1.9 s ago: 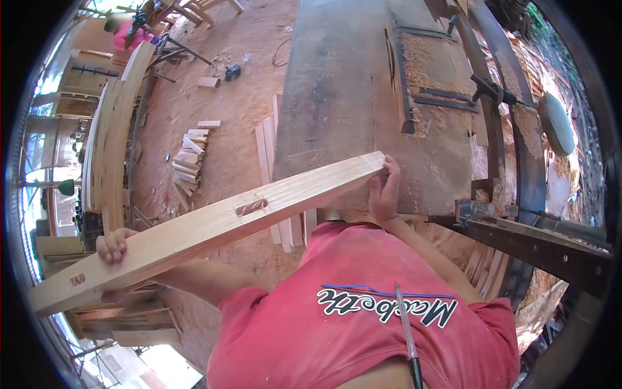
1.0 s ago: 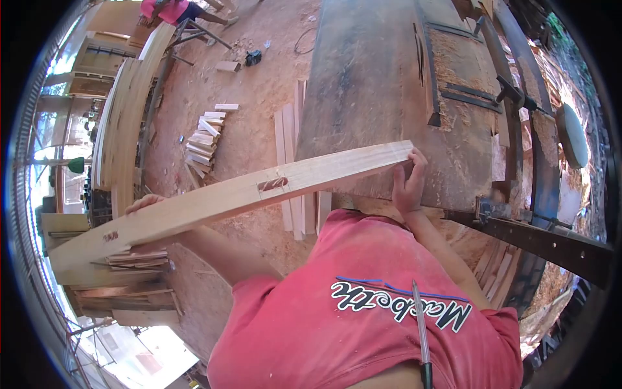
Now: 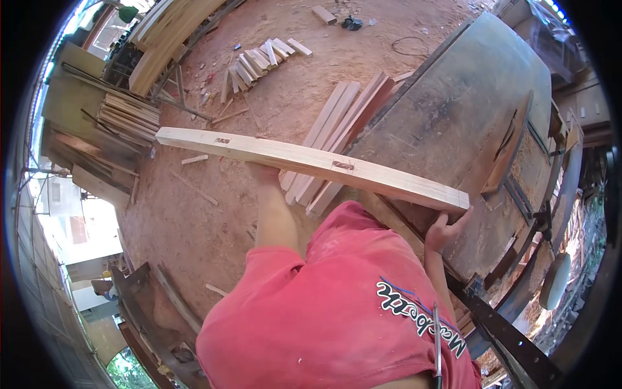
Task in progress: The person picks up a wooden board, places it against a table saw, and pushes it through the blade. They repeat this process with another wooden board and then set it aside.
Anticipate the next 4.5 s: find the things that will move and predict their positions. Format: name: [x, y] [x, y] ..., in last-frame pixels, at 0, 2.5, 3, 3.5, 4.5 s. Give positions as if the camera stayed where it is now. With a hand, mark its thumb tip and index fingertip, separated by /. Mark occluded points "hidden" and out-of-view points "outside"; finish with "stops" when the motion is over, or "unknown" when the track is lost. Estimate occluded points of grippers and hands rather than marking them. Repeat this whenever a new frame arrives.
mortised wooden board: [296, 159] hidden hidden hidden [579, 153]

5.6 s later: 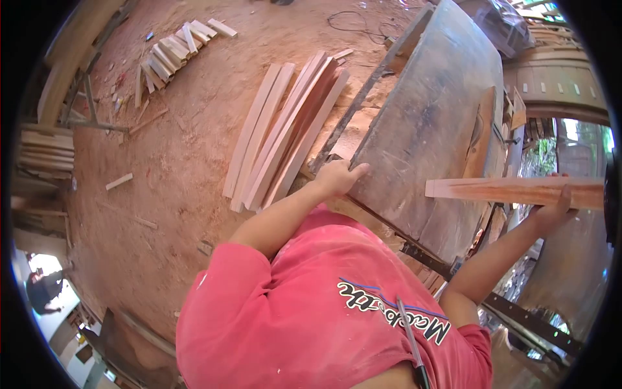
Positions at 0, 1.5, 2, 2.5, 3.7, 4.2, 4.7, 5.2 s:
mortised wooden board: [559, 192] [571, 146] [576, 132] [558, 145] [567, 151] [567, 170] [557, 169] [548, 150]
left hand: [366, 167]/[346, 171] [334, 146]/[316, 146] [344, 150]/[323, 149] [484, 189]/[486, 165] [490, 183]/[505, 173] [511, 194]/[512, 174] [508, 191]/[510, 170] [491, 179]/[497, 166]
right hand: [565, 183]/[572, 183] [551, 164]/[554, 156] [546, 165]/[549, 153] [565, 191]/[564, 160] [587, 182]/[579, 160] [581, 183]/[586, 172] [564, 175]/[569, 170] [566, 181]/[559, 168]

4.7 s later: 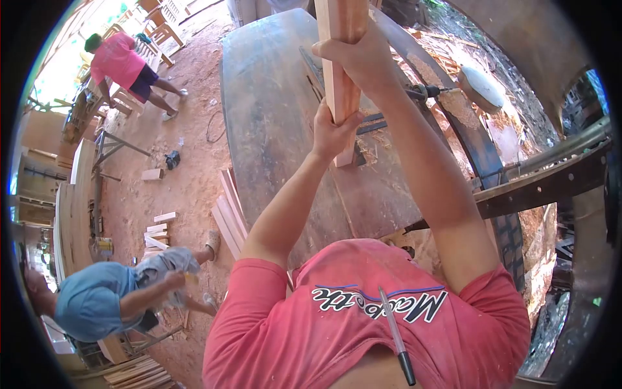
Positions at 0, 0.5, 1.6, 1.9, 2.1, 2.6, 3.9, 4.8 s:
mortised wooden board: [342, 34] [315, 45] [328, 35] [328, 37] [324, 34] [321, 55] [312, 49] [302, 33]
left hand: [362, 117]/[345, 98] [344, 131]/[337, 113] [353, 115]/[335, 99] [353, 111]/[337, 97] [349, 105]/[333, 94] [343, 90]/[330, 84] [331, 71]/[316, 67] [322, 56]/[308, 53]
right hand: [314, 46]/[325, 23] [320, 45]/[330, 37] [302, 48]/[323, 22] [304, 47]/[322, 28] [307, 36]/[317, 20] [304, 27]/[311, 13] [294, 14]/[300, 3] [286, 7]/outside

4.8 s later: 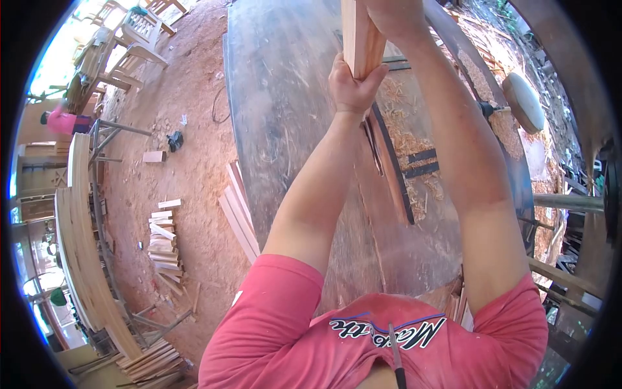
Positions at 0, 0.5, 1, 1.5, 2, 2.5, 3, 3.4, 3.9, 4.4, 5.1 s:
mortised wooden board: [362, 29] [344, 3] outside [186, 168] [221, 325] [187, 373] hidden [491, 212] [444, 87] [427, 90] [397, 123]
left hand: [383, 66]/[360, 55] [368, 40]/[346, 35] [326, 43]/[312, 42] [264, 300]/[257, 286] outside outside unknown
right hand: outside outside outside [183, 226]/[180, 204] [210, 283]/[208, 267] outside unknown

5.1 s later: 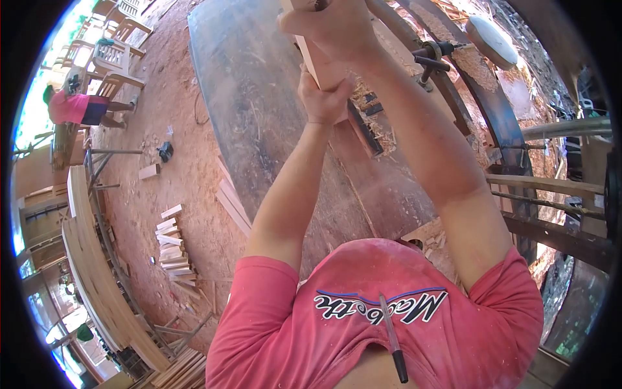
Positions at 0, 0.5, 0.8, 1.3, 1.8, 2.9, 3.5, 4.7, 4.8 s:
mortised wooden board: [319, 53] [317, 52] [314, 50] [310, 44] [311, 36] [299, 4] outside [304, 254] [295, 249]
left hand: [347, 77]/[327, 62] [342, 69]/[320, 56] [342, 65]/[318, 52] [336, 55]/[311, 47] [329, 49]/[304, 38] [307, 21]/[286, 18] [276, 17]/[262, 8] [308, 314]/[306, 311] [297, 302]/[297, 299]
right hand: [291, 13]/outside [286, 7]/outside [286, 2]/outside outside outside outside outside [281, 282]/[284, 280] [278, 285]/[280, 279]

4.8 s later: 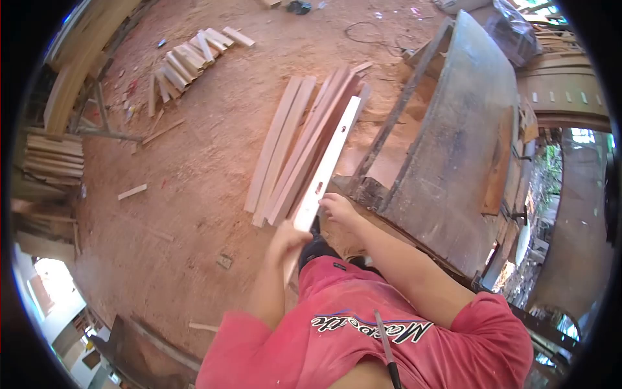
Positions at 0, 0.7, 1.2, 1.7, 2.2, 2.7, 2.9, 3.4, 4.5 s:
mortised wooden board: [318, 190] [321, 160] [311, 170] [311, 170] [311, 170] [311, 170] [311, 170] hidden hidden
pale wooden board: hidden hidden hidden hidden [333, 346] [333, 346] [333, 346] [333, 346] [359, 332]
left hand: [311, 236]/[301, 231] [298, 245]/[294, 241] [276, 287]/[270, 276] [207, 298]/[205, 300] [263, 292]/[259, 283] [341, 353]/[337, 344] [372, 341]/[366, 335] [429, 331]/[427, 325] [396, 347]/[395, 339]
right hand: [320, 203]/[319, 200] [368, 353]/[364, 353] [342, 354]/[342, 351] [318, 357]/[323, 352] [306, 385]/[306, 382] outside/[282, 388] outside [339, 378]/[339, 377] [343, 372]/[344, 368]

